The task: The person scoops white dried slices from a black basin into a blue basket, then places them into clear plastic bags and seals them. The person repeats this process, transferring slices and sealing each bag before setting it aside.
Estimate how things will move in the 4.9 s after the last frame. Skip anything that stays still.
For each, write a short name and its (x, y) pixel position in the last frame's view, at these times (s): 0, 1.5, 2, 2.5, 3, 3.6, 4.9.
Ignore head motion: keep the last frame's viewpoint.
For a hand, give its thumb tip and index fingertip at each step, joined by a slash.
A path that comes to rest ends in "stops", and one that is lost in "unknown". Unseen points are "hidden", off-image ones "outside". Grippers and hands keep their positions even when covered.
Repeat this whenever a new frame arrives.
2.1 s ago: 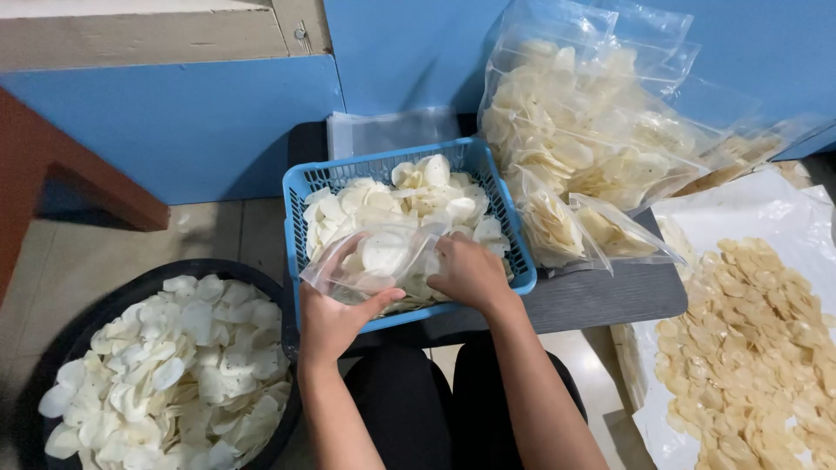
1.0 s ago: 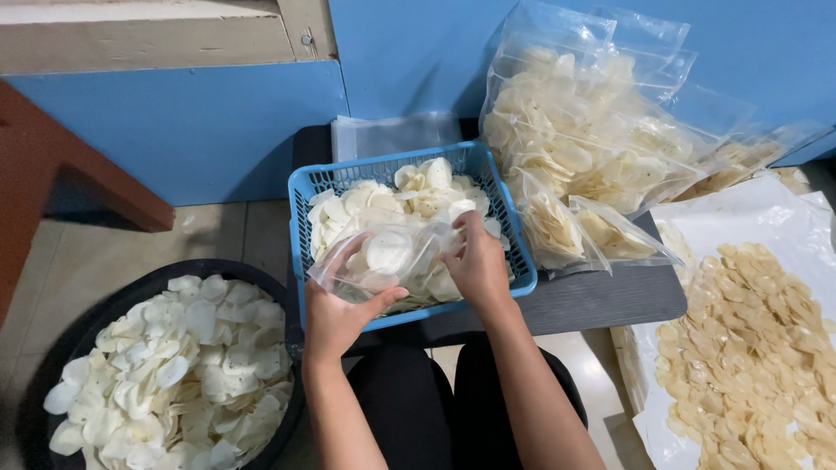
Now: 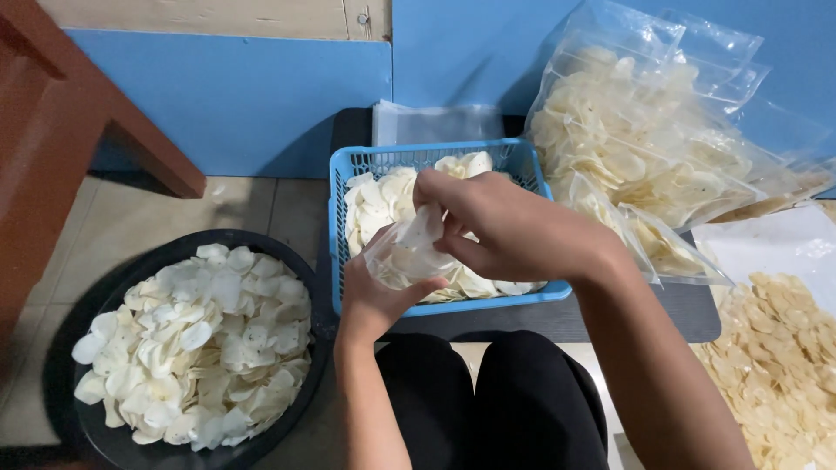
clear plastic bag of white slices: (405, 256) (401, 268) (403, 262) (401, 269) (417, 263) (424, 262) (412, 252)
left hand: (449, 284)/(416, 231) (450, 278)/(421, 229) (460, 284)/(422, 218) (451, 274)/(428, 223) (467, 294)/(427, 219) (464, 290)/(432, 218) (439, 265)/(423, 220)
right hand: (452, 243)/(437, 217) (424, 266)/(400, 271) (432, 255)/(429, 271) (411, 268)/(419, 288) (448, 243)/(452, 241) (456, 233)/(456, 235) (450, 232)/(442, 232)

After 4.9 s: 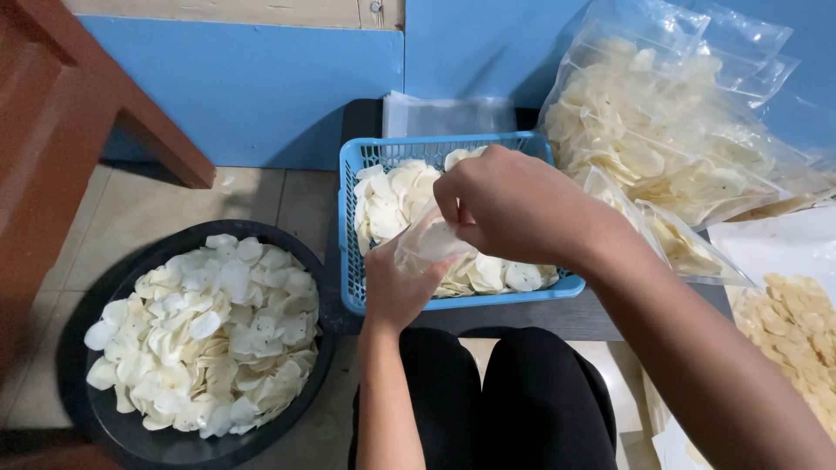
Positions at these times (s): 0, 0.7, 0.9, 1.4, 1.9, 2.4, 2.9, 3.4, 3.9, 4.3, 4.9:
clear plastic bag of white slices: (426, 245) (421, 254) (426, 252) (423, 260) (432, 242) (438, 249) (435, 250) (432, 261) (432, 259) (442, 243) (429, 244)
left hand: (452, 260)/(438, 214) (467, 269)/(439, 219) (471, 272)/(438, 218) (474, 282)/(443, 221) (466, 272)/(443, 212) (478, 293)/(442, 211) (476, 277)/(448, 219) (480, 298)/(452, 243) (473, 288)/(452, 234) (467, 277)/(443, 224) (456, 272)/(446, 215)
right hand: (466, 226)/(457, 226) (440, 255)/(429, 252) (442, 240)/(440, 236) (442, 249)/(440, 258) (431, 255)/(467, 245) (446, 213)/(482, 245) (473, 243)/(472, 245) (458, 224)/(470, 246) (446, 243)/(449, 258) (451, 282)/(449, 243) (400, 280)/(454, 246)

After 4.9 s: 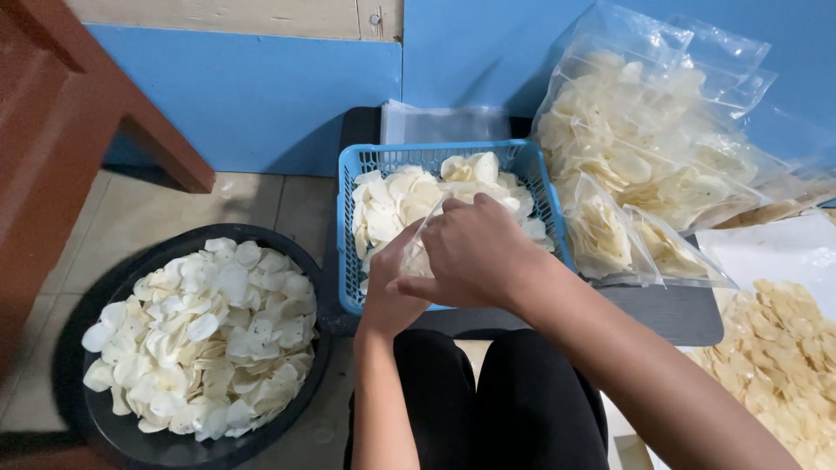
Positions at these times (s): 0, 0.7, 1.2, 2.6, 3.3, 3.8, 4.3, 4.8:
clear plastic bag of white slices: (422, 245) (428, 226) (423, 220) (436, 229) (456, 235) (490, 248) (499, 259) (505, 257)
white dried slice: hidden hidden hidden hidden (573, 215) (544, 238) (521, 248) hidden
left hand: (449, 273)/(439, 217) (446, 254)/(384, 204) (449, 256)/(379, 203) (456, 267)/(412, 215) (472, 274)/(432, 219) (504, 286)/(472, 223) (491, 293)/(492, 234) (513, 296)/(491, 231)
right hand: (393, 281)/(447, 248) (514, 228)/(504, 215) (484, 258)/(485, 256) (496, 233)/(497, 252) (571, 213)/(579, 208) (553, 258)/(561, 236) (521, 252)/(519, 243) (546, 256)/(531, 247)

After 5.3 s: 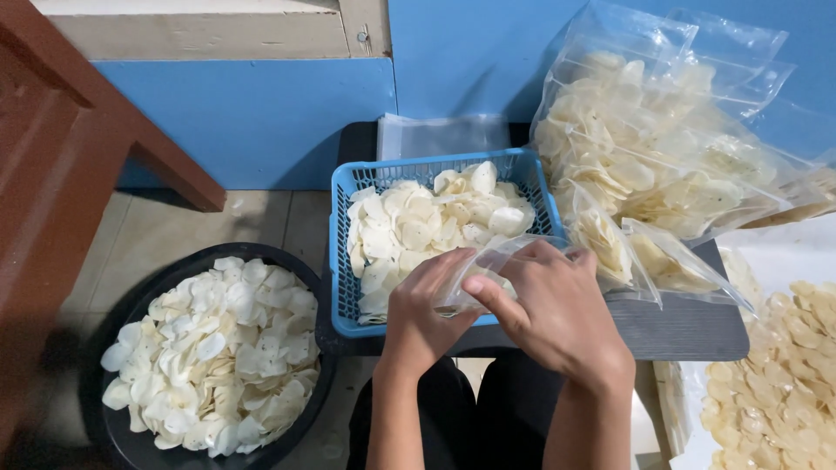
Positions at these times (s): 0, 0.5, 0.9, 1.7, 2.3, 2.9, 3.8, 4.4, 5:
clear plastic bag of white slices: (481, 274) (405, 258) (410, 255) (418, 251) (420, 258) (462, 283) (457, 292) stops
white dried slice: hidden hidden hidden hidden (489, 232) (509, 277) hidden hidden hidden
left hand: (488, 305)/(473, 251) (438, 295)/(400, 238) (439, 294)/(397, 233) (444, 292)/(396, 227) (441, 298)/(404, 235) (458, 319)/(454, 251) (464, 317)/(474, 258) (448, 312)/(470, 259) (447, 307)/(467, 258)
right hand: (468, 281)/(506, 308) (532, 212)/(511, 195) (447, 291)/(462, 275) (481, 276)/(470, 254) (484, 245)/(493, 220) (540, 300)/(527, 281) (480, 314)/(488, 321) (479, 317)/(474, 327) (476, 307)/(479, 329)

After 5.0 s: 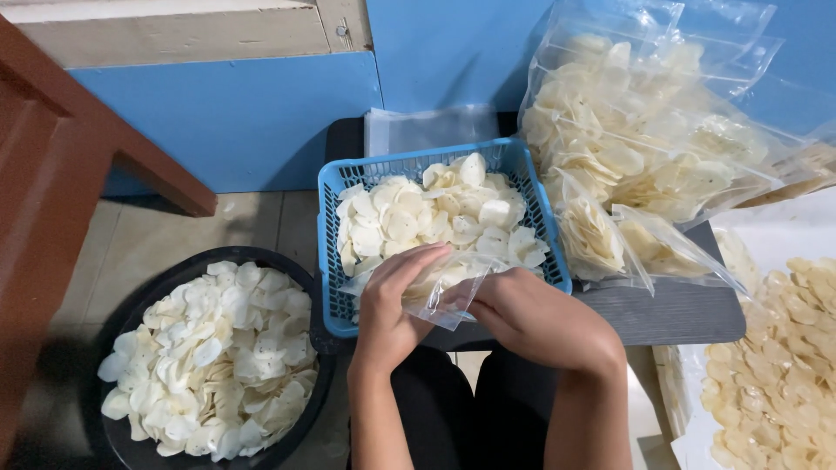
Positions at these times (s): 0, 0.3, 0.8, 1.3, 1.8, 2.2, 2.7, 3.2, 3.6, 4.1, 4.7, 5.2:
clear plastic bag of white slices: (441, 285) (438, 282) (406, 254) (409, 251) (395, 246) (407, 254) (438, 264) (439, 269) (439, 270) (445, 265) (441, 230) (423, 212)
large white dried slice: hidden hidden hidden hidden (455, 229) (475, 193) (475, 248) (448, 267) hidden hidden hidden hidden
left hand: (439, 300)/(456, 249) (439, 295)/(447, 248) (422, 291)/(381, 238) (427, 281)/(386, 234) (426, 275)/(377, 227) (430, 284)/(388, 228) (447, 291)/(419, 230) (452, 302)/(434, 241) (453, 299)/(437, 243) (454, 285)/(449, 232) (444, 253)/(398, 205) (446, 228)/(368, 178)
right hand: (467, 299)/(471, 321) (464, 290)/(469, 309) (476, 228)/(466, 217) (438, 242)/(441, 230) (461, 237)/(454, 237) (498, 200)/(497, 193) (497, 237)/(486, 232) (475, 269)/(475, 274) (481, 289)/(475, 291) (470, 282)/(461, 286) (504, 217)/(518, 174) (471, 210)/(461, 184)

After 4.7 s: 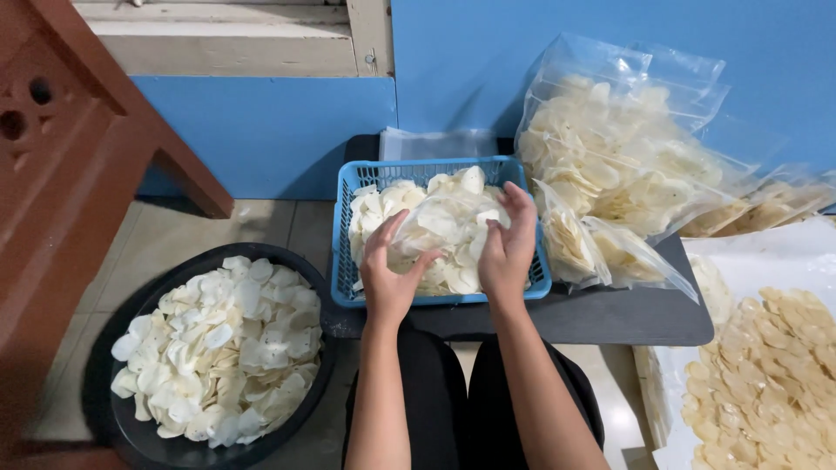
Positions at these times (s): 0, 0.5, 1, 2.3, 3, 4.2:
clear plastic bag of white slices: (441, 232) (427, 217) (435, 201) (432, 194) (434, 201) (418, 221)
left hand: (443, 252)/(406, 209) (445, 233)/(382, 185) (415, 181)/(405, 161) (406, 186)/(427, 157) (387, 185)/(418, 166) (391, 203)/(436, 182)
right hand: (496, 224)/(508, 187) (468, 219)/(460, 197) (476, 209)/(457, 187) (453, 225)/(462, 212) (476, 195)/(474, 172) (431, 212)/(429, 209)

